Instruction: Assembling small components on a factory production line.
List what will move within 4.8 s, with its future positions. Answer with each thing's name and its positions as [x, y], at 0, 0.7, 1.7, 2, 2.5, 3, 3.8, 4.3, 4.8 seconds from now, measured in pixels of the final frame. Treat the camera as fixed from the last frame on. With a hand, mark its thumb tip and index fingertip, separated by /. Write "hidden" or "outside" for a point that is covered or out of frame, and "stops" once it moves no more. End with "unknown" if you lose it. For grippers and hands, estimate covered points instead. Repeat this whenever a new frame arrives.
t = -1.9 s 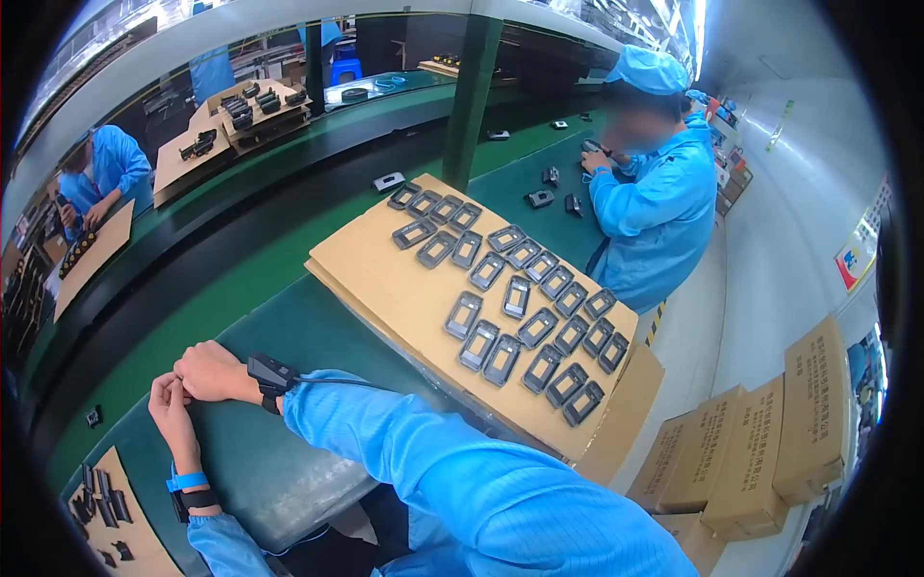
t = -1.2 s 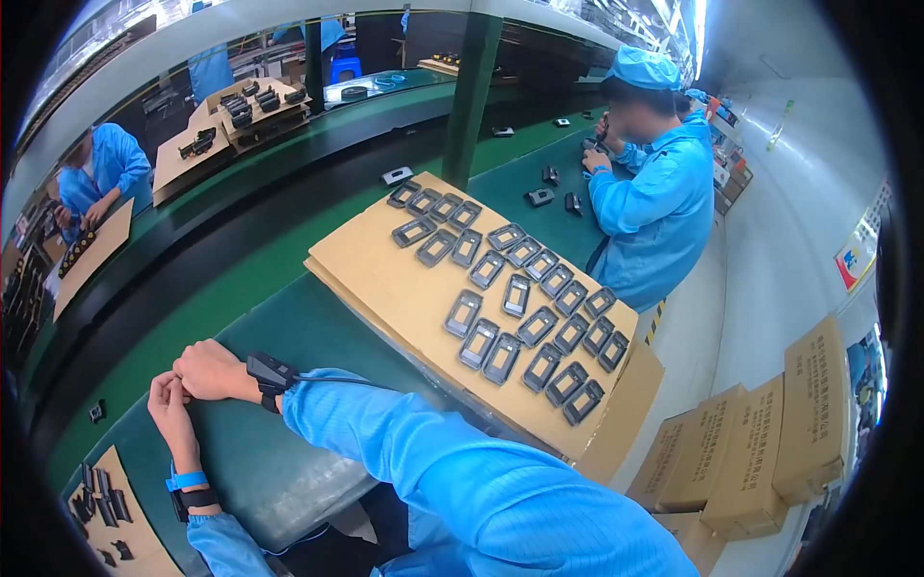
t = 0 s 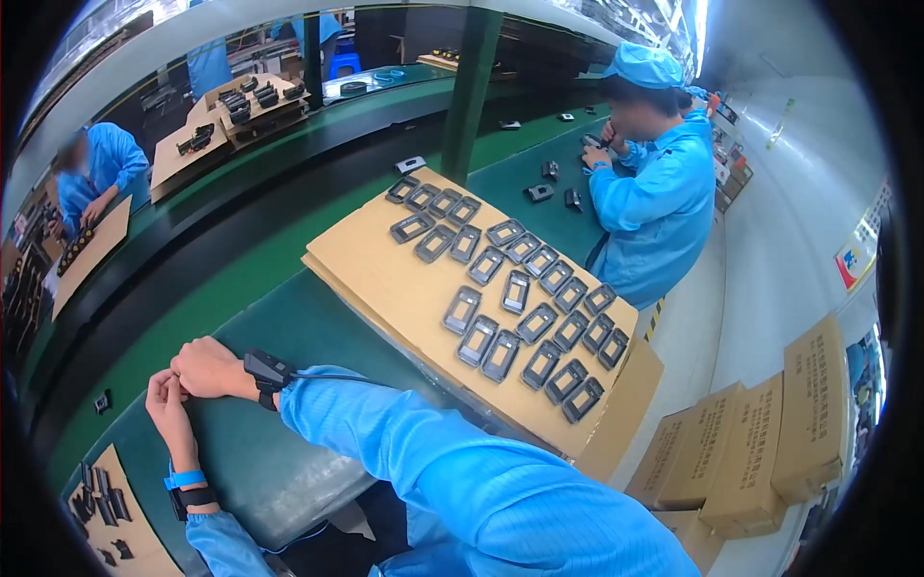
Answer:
black plastic device body: [102, 401] [102, 401] [112, 392] [110, 388] [169, 366] stops
grey cover with rectangular window: [411, 226] [411, 226] [411, 226] [411, 226] [411, 226] [411, 226] [411, 226] [391, 233] [284, 280]
left hand: [172, 375]/[176, 371] [179, 368]/[182, 365] [121, 382]/[91, 390] [121, 377]/[89, 375] [180, 359]/[145, 354] [164, 365]/[153, 356] [165, 367]/[154, 359] [175, 367]/[164, 360] [176, 366]/[163, 359]
right hand: [185, 379]/[191, 376] [188, 361]/[195, 362] [190, 359]/[195, 361] [189, 360]/[193, 362] [176, 352]/[165, 347] [174, 356]/[165, 346] [200, 310]/[190, 291] [352, 273]/[367, 254] [282, 292]/[269, 267]

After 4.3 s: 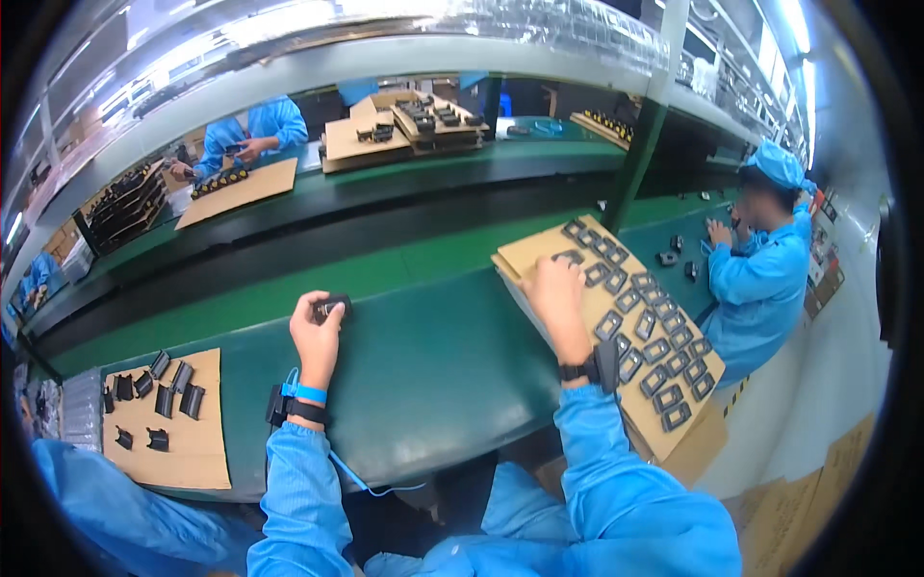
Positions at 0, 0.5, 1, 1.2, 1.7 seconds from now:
grey cover with rectangular window: [567, 258] [489, 264] [351, 287] [344, 295] [345, 299]
left hand: [340, 306]/[330, 296] [341, 305]/[329, 295] [313, 299]/[312, 292] [314, 299]/[318, 294] [334, 303]/[335, 291]
right hand: [529, 281]/[543, 270] [481, 274]/[478, 252] [372, 277]/[361, 276] [363, 286]/[354, 288] [357, 292]/[353, 290]

